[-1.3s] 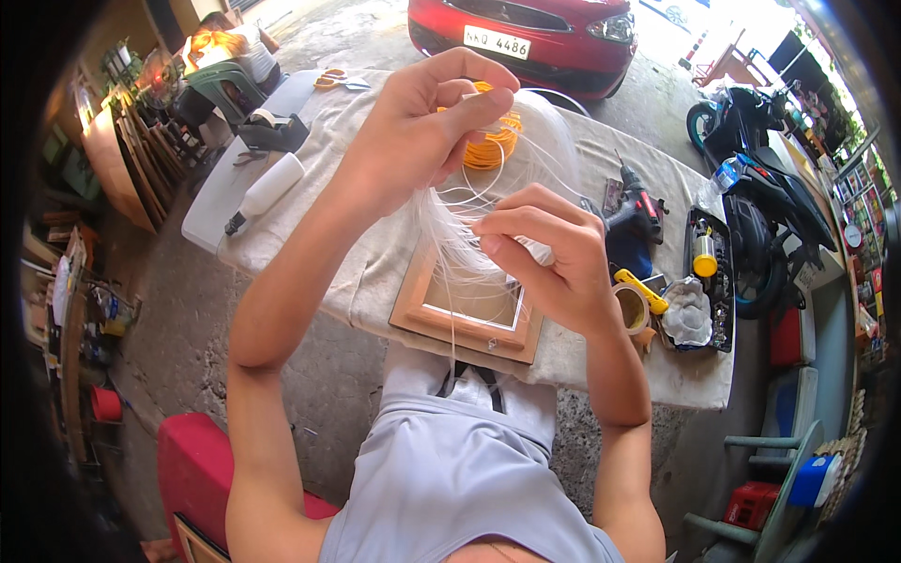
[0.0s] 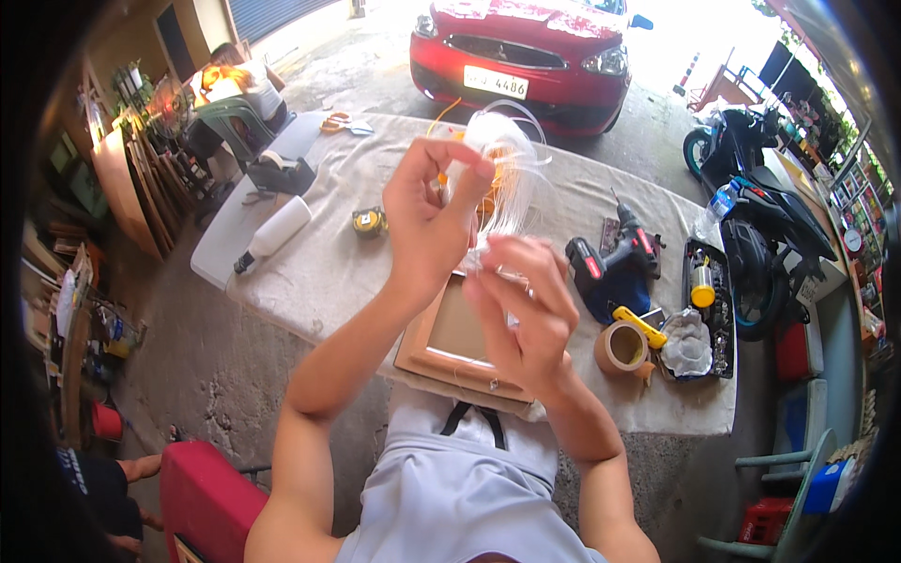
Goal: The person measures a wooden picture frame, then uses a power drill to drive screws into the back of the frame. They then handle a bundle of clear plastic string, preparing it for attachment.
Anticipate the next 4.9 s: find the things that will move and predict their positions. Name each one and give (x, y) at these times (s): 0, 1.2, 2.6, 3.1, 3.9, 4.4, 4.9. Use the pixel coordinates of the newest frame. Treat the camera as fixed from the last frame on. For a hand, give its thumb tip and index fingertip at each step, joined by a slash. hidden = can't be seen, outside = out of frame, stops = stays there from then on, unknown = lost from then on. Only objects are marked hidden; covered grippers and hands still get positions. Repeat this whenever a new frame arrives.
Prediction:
coil of clear plastic string: (494, 186) (446, 181) (407, 138) (402, 109) (385, 103) (391, 108) (369, 165)
left hand: (489, 164)/(470, 162) (407, 145)/(391, 143) (267, 48)/(277, 41) outside outside/(225, 1) (250, 37)/(266, 27) (308, 84)/(328, 60)
right hand: (466, 295)/(475, 284) (412, 411)/(390, 370) (425, 370)/(428, 351) (418, 245)/(430, 227) (442, 204)/(444, 195) (522, 267)/(506, 260) (678, 249)/(663, 248)

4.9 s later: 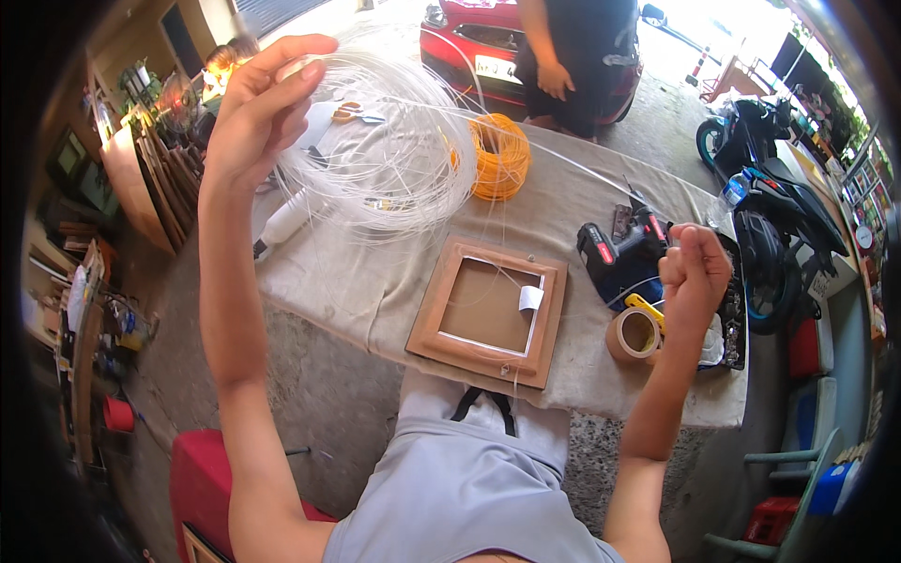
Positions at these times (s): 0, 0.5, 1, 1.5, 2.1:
coil of clear plastic string: (377, 145) (364, 169) (414, 185) (458, 213) (482, 218)
left hand: (316, 69)/(336, 46) (334, 88)/(355, 76) (402, 96)/(416, 87) (474, 121)/(488, 112) (464, 160)/(498, 135)
right hand: (689, 232)/(675, 231) (767, 215)/(765, 208) (713, 210)/(724, 198) (468, 244)/(465, 233) (472, 242)/(481, 227)

